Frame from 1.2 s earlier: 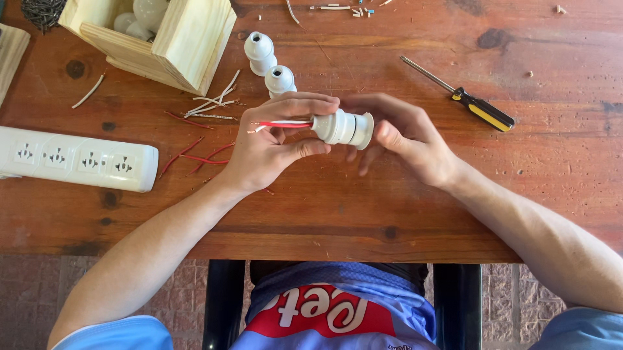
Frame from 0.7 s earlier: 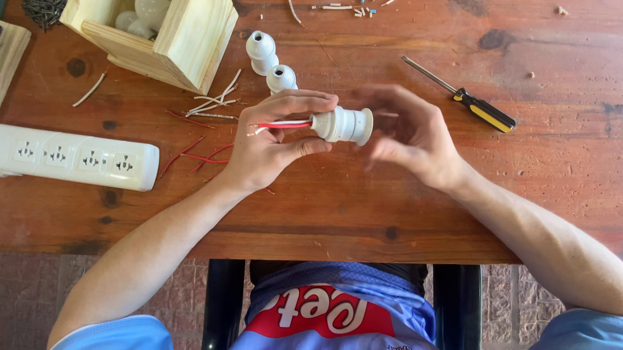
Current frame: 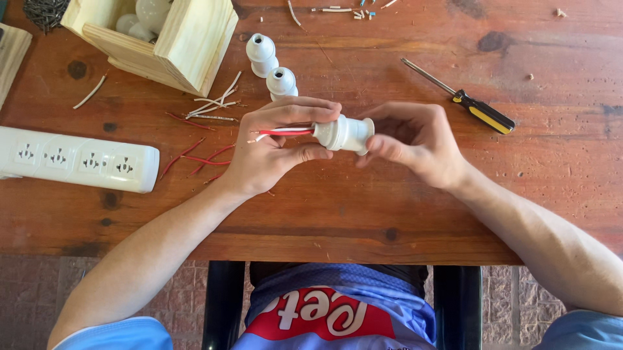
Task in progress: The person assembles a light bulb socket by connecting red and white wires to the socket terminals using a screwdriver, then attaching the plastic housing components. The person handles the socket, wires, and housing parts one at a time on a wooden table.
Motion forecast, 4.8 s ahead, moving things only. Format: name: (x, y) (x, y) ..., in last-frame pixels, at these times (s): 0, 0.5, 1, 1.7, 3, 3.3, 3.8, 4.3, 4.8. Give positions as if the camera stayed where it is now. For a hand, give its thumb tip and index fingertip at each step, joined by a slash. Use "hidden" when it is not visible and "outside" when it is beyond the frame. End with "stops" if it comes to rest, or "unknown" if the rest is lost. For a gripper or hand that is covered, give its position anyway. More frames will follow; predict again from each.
white bulb socket with red and white wires: (344, 134) (343, 134) (342, 148) (342, 140) (342, 139) (356, 141) (360, 162) (372, 169) (371, 167)
white light bulb: (153, 13) (153, 13) (153, 13) (153, 13) (153, 13) (153, 13) (153, 13) (149, 7) (145, 2)
left hand: (338, 156)/(334, 113) (336, 155)/(333, 109) (342, 176)/(345, 124) (347, 167)/(346, 117) (343, 159)/(344, 114) (339, 158)/(348, 121) (331, 146)/(345, 130) (151, 27)/(131, 2) (153, 17)/outside
right hand: (364, 141)/(356, 127) (351, 161)/(354, 125) (351, 172)/(352, 142) (350, 161)/(359, 126) (348, 153)/(361, 126) (355, 159)/(371, 123) (351, 187)/(356, 140) (372, 183)/(379, 147) (369, 181)/(378, 145)

